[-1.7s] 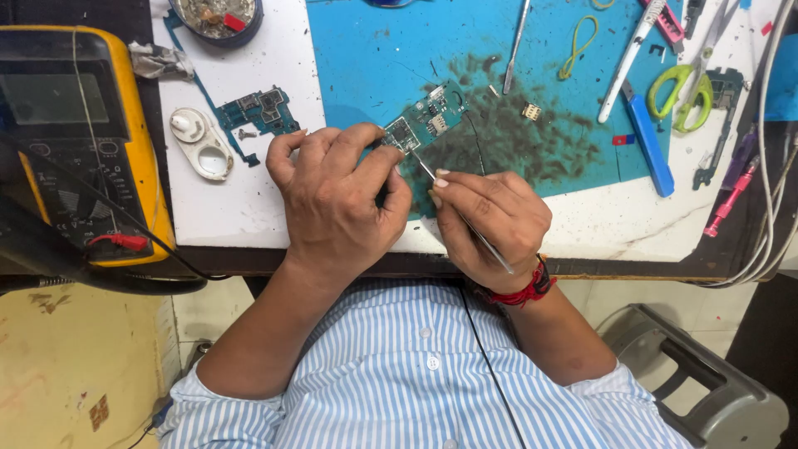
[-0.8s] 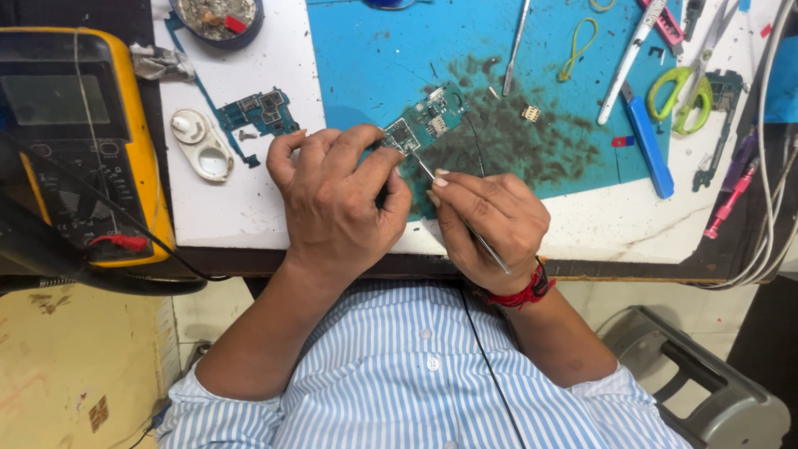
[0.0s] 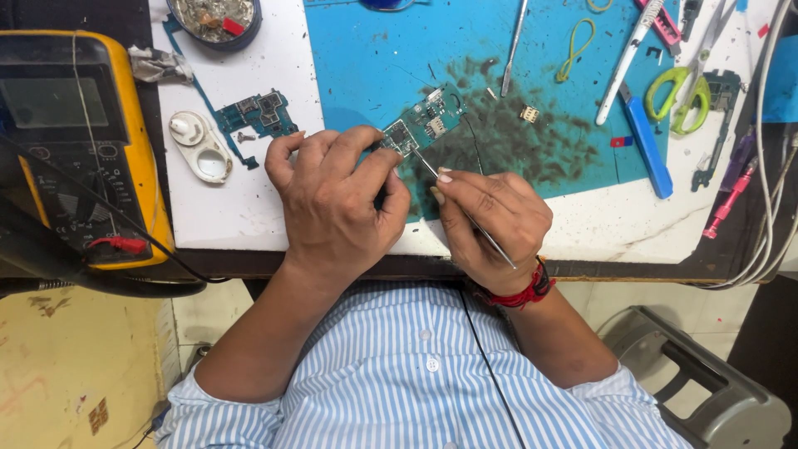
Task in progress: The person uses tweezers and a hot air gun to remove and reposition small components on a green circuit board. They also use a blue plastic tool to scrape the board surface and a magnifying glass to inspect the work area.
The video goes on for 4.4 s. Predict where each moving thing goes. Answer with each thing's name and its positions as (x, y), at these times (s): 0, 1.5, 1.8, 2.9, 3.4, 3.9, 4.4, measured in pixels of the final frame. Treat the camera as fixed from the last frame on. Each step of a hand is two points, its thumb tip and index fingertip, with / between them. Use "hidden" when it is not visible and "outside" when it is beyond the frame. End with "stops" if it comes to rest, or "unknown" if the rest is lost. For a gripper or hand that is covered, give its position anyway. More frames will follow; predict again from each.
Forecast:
metal tweezers: (465, 211) (500, 205) (495, 209) (491, 205) (466, 211) (464, 214) (456, 219)
left hand: (393, 172)/(392, 159) (408, 172)/(392, 165) (409, 173)/(392, 167) (420, 185)/(388, 142) (417, 176)/(392, 152) (403, 173)/(395, 153) (402, 173)/(396, 153)
right hand: (440, 189)/(443, 179) (470, 198)/(482, 182) (459, 202)/(468, 189) (457, 189)/(468, 182) (441, 192)/(445, 185) (437, 196)/(440, 186) (437, 205)/(434, 192)

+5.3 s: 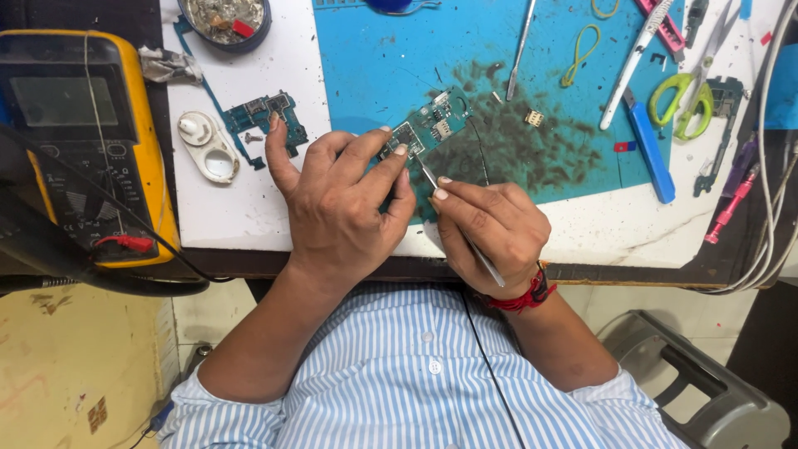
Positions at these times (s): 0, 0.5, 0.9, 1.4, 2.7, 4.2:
metal tweezers: (460, 221) (456, 223) (455, 222) (456, 224) (498, 212) (521, 210)
round flux tin: (224, 19) (224, 19) (224, 19) (224, 19) (224, 19) (378, 152)
left hand: (406, 174)/(398, 155) (407, 174)/(399, 154) (407, 175)/(401, 155) (405, 174)/(399, 153) (415, 179)/(412, 165) (404, 180)/(337, 104)
right hand: (441, 206)/(439, 193) (440, 209)/(440, 195) (439, 211)/(436, 192) (440, 209)/(438, 196) (467, 203)/(472, 195) (495, 205)/(510, 191)

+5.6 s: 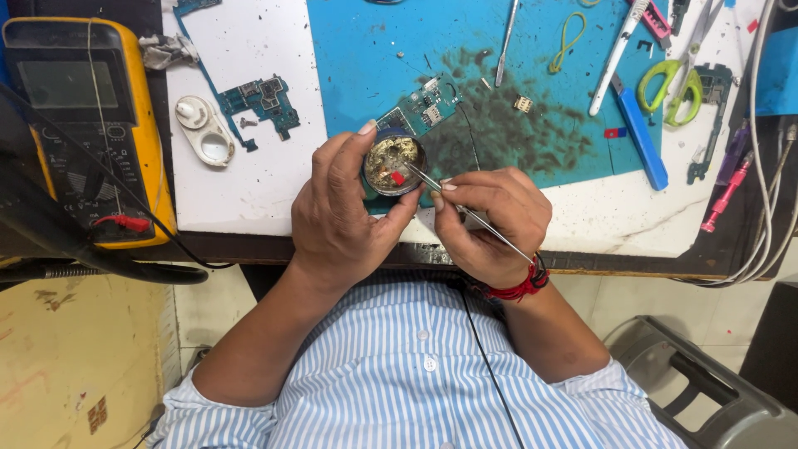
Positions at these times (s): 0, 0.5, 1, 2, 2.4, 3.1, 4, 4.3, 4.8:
metal tweezers: (470, 213) (485, 205) (488, 210) (495, 214) (443, 288) (263, 275) (486, 200) (478, 203) (475, 208)
round flux tin: (394, 163) (393, 164) (388, 159) (314, 41) (314, 41) (314, 41) (314, 41) (314, 41) hidden
black and yellow hot air gun: hidden hidden hidden outside outside (300, 271) (215, 30) (244, 39) (244, 31)
left hand: (419, 191)/(367, 128) (419, 189)/(363, 127) (414, 188)/(357, 126) (75, 238)/(56, 213) (34, 293)/outside (305, 392)/(240, 288) outside/(256, 9) outside/(289, 27) outside/(307, 36)
right hand: (440, 196)/(450, 192) (453, 190)/(464, 185) (458, 205)/(477, 196) (472, 208)/(488, 202) (420, 286)/(418, 296) (294, 312)/(260, 319) (468, 196)/(473, 174) (463, 200)/(465, 179) (456, 205)/(461, 183)

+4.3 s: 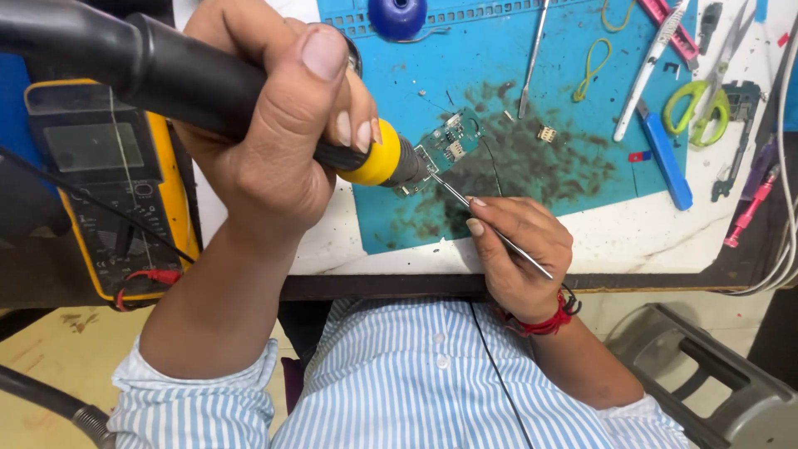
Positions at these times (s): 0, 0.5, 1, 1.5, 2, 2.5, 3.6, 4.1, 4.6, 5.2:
black and yellow hot air gun: (256, 110) (254, 101) (259, 99) (262, 99) (264, 99) (267, 98) (278, 105) (274, 105) (272, 106) (274, 112)
left hand: (317, 41)/(299, 91) (327, 39)/(318, 97) (336, 42)/(324, 94) (341, 43)/(326, 96) (344, 44)/(329, 97) (344, 43)/(332, 95) (354, 53)/(336, 101) (354, 54)/(335, 103) (349, 51)/(331, 101) (357, 54)/(330, 108)

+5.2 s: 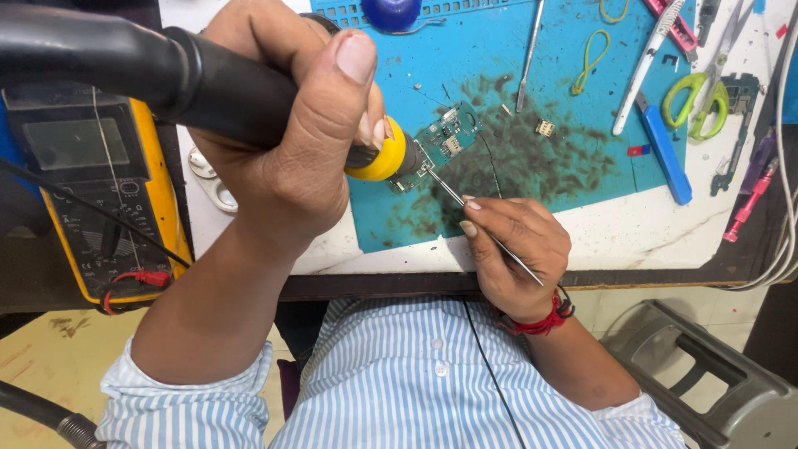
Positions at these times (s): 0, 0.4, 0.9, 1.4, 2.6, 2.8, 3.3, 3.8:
metal tweezers: (485, 227) (483, 227) (484, 227) (487, 227) (496, 231) (503, 229) (508, 238) (500, 242)
black and yellow hot air gun: (269, 107) (272, 105) (271, 104) (271, 105) (278, 122) (274, 139) (38, 386) outside
left hand: (355, 47)/(327, 103) (358, 45)/(327, 103) (355, 47)/(327, 103) (355, 47)/(328, 103) (356, 59)/(328, 116) (344, 80)/(322, 127) outside/(34, 376) outside/(39, 269)
right hand: (466, 222)/(471, 206) (462, 222)/(468, 205) (462, 223)/(469, 205) (463, 223)/(470, 206) (476, 220)/(481, 207) (486, 218)/(492, 203) (494, 230)/(501, 212) (487, 236)/(493, 216)

